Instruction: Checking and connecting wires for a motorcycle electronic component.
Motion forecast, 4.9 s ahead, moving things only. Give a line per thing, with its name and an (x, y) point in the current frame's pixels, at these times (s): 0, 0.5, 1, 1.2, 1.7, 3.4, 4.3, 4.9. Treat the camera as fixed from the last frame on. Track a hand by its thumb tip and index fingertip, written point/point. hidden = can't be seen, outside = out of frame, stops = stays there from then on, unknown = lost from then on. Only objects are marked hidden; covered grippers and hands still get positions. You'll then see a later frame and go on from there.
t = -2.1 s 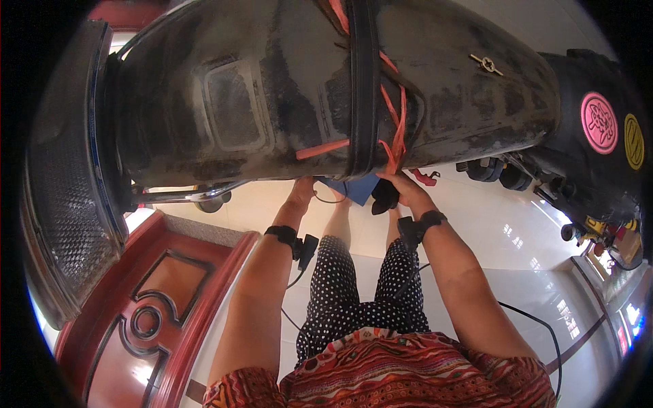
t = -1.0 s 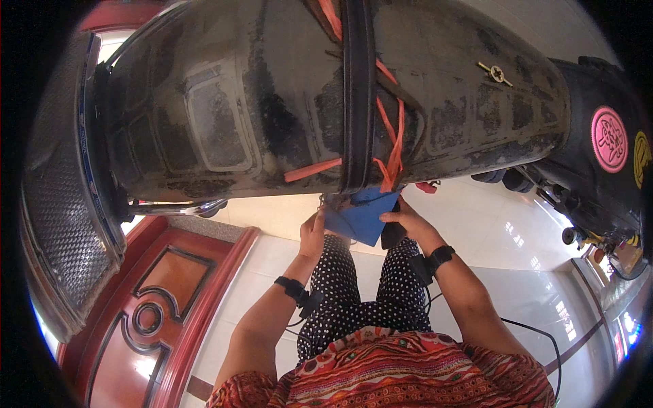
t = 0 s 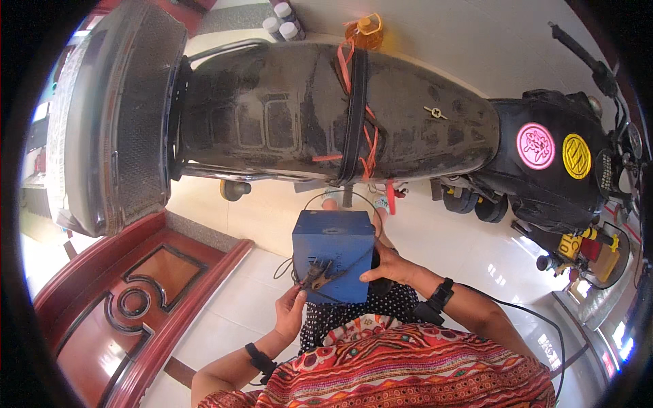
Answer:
blue battery charger box: (333, 255) (318, 266) (279, 260) (283, 297) (286, 179) hidden hidden hidden
dark cloth: (375, 273) (372, 282) (350, 263) (351, 236) (357, 166) (318, 26) (299, 57) (488, 61)
charger cables with clamps and plug: (314, 275) (298, 283) (247, 260) (247, 205) (279, 92) (303, 124) (321, 130) (327, 109)
left hand: (303, 293)/(303, 285) (287, 302)/(287, 291) (229, 286)/(229, 268) (226, 231)/(227, 216) (261, 120)/(249, 122) (324, 135)/(302, 96) (349, 144)/(326, 111) (335, 127)/(315, 98)
right hand: (362, 279)/(358, 234) (352, 290)/(346, 237) (322, 270)/(318, 205) (321, 224)/(320, 162) (345, 122)/(336, 114) (306, 21)/(308, 9) (333, 67)/(298, 41) (489, 63)/(490, 36)

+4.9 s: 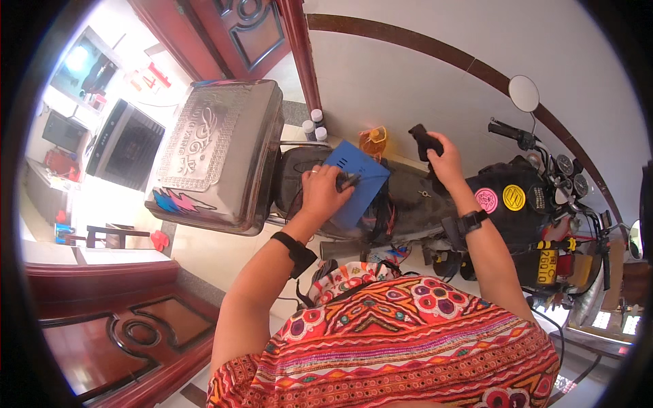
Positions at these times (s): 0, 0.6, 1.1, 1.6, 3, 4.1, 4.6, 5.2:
blue battery charger box: (356, 182) (354, 178) (354, 178) (354, 178) (354, 178) (354, 178) (354, 178) (341, 194)
dark cloth: (428, 149) (371, 148) (354, 180) (354, 202) (338, 209) (352, 155) (384, 186) (357, 158)
charger cables with clamps and plug: (346, 182) (323, 155) (314, 155) (320, 153) (311, 153) (239, 128) (217, 123) (313, 152)
left hand: (349, 191)/(340, 175) (333, 161)/(323, 156) (322, 163)/(315, 163) (327, 163)/(318, 158) (318, 161)/(312, 155) (247, 132)/(246, 123) (222, 119)/(224, 113) (320, 161)/(307, 145)
right hand: (428, 150)/(428, 135) (375, 164)/(373, 142) (333, 189)/(339, 160) (347, 234)/(323, 213) (339, 219)/(324, 207) (365, 174)/(354, 156) (391, 184)/(383, 167) (364, 166)/(360, 147)

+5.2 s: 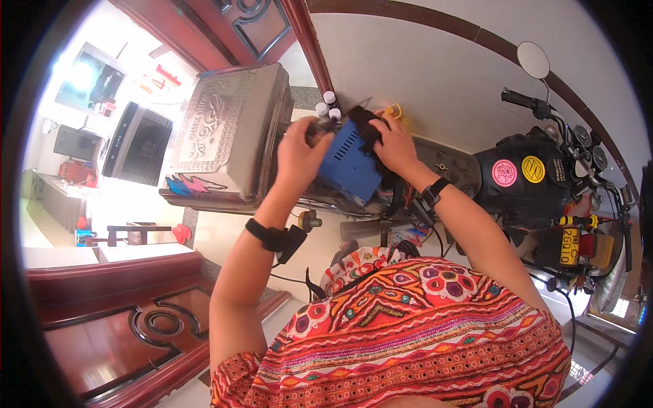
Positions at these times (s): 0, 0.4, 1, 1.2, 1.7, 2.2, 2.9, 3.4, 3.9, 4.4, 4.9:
blue battery charger box: (350, 165) (356, 158) (346, 160) (345, 161) (348, 161) (348, 160) (343, 158) (343, 158) (343, 158) (350, 163) (335, 168)
dark cloth: (368, 135) (389, 159) (383, 167) (392, 164) (363, 196) (377, 179) (375, 187) (344, 175) (296, 165) (330, 191) (354, 214)
charger cables with clamps and plug: (321, 129) (338, 150) (317, 146) (314, 147) (314, 147) (313, 148) (323, 144) (306, 146) (296, 154) stops
left hand: (328, 137)/(314, 122) (339, 158)/(332, 143) (319, 151)/(310, 140) (317, 152)/(309, 140) (316, 151)/(308, 140) (316, 152)/(308, 141) (327, 149)/(318, 139) (309, 152)/(297, 146) (308, 169)/(305, 158) (339, 183)/(344, 194) (362, 192)/(359, 201)
right hand: (376, 142)/(370, 123) (394, 139)/(401, 128) (379, 168)/(380, 167) (397, 159)/(400, 153) (363, 196)/(369, 185) (376, 165)/(379, 151) (373, 182)/(363, 164) (356, 183)/(345, 168) (319, 150)/(310, 143) (346, 151)/(339, 126) (337, 154)/(330, 128)

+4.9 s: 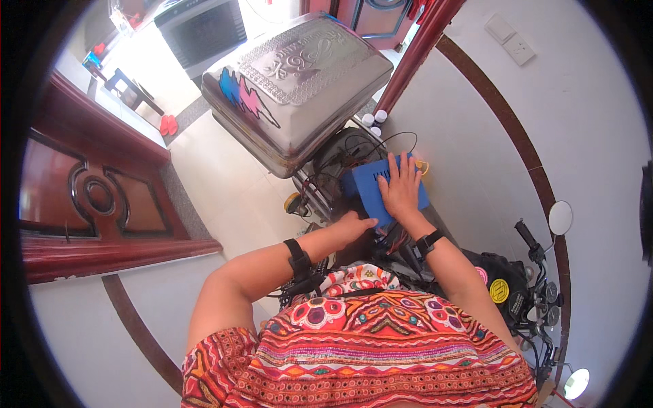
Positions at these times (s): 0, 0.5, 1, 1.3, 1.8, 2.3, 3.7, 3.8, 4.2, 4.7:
blue battery charger box: (386, 191) (381, 197) (396, 204) stops
dark cloth: (353, 233) (355, 78) (337, 73) (312, 79) stops
charger cables with clamps and plug: (359, 151) (359, 151) (368, 164) (375, 170) (365, 168) (363, 168) (364, 164) (366, 162) (381, 158) (395, 155)
left hand: (376, 221)/(361, 224) (355, 125)/(348, 102) (337, 109)/(331, 50) (352, 227)/(364, 212) (334, 196)/(331, 176) (328, 189)/(327, 184) (331, 199)/(329, 197) (335, 200)/(332, 196) (346, 195)/(343, 188) (332, 184)/(334, 178)
right hand: (380, 178)/(392, 154) (385, 172)/(396, 149) (381, 167)/(380, 150) (388, 164)/(387, 159) (387, 159)/(385, 153) (387, 166)/(388, 153) (386, 160)/(386, 157) (387, 156)/(388, 155) (402, 154)/(401, 153) (428, 146)/(425, 145)

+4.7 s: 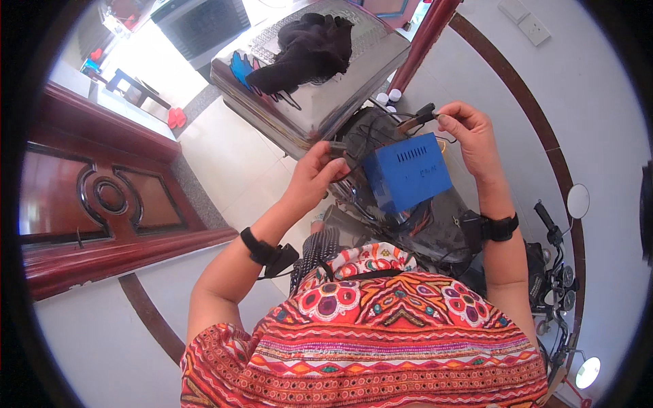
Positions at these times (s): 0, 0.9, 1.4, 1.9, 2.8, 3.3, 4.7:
charger cables with clamps and plug: (406, 124) (406, 131) (404, 113) (417, 94) (386, 129) (377, 133) (388, 123)
left hand: (342, 160)/(344, 155) (398, 124)/(398, 113) (410, 112)/(411, 111) (420, 89)/(423, 88) (363, 163)/(356, 158) (362, 175)/(354, 166) (380, 129)/(377, 120)
right hand: (440, 118)/(437, 116) (433, 136)/(427, 133) (407, 137)/(405, 134) (414, 129)/(428, 92) (414, 128)/(407, 134) (385, 164)/(394, 143) (412, 135)/(411, 130)

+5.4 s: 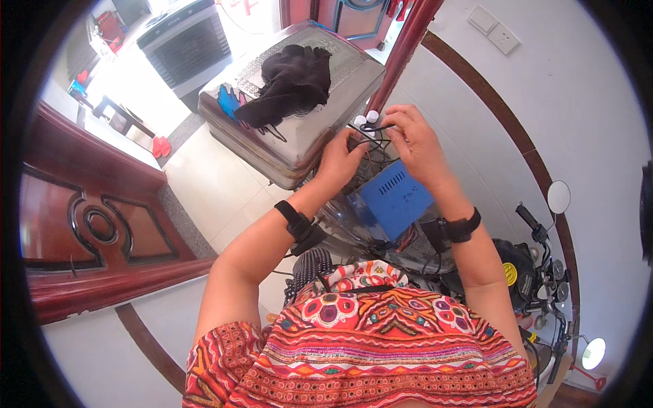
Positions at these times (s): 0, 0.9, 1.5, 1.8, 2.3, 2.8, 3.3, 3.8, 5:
charger cables with clamps and plug: (369, 139) (371, 118) (392, 95) (382, 92) (369, 92) (423, 90) (441, 93) (456, 105) (406, 120)
left hand: (368, 145)/(361, 138) (373, 115)/(365, 109) (395, 80)/(391, 60) (398, 69)/(397, 52) (406, 35)/(401, 16) (448, 88)/(449, 33) (374, 185)/(366, 149) (358, 188)/(360, 181) unknown
right hand: (389, 132)/(388, 125) (391, 121)/(391, 114) (412, 86)/(409, 84) (412, 87)/(407, 82) (365, 136)/(353, 111) (404, 79)/(388, 68) (437, 71)/(419, 73) (462, 81)/(447, 79) (374, 124)/(363, 113)

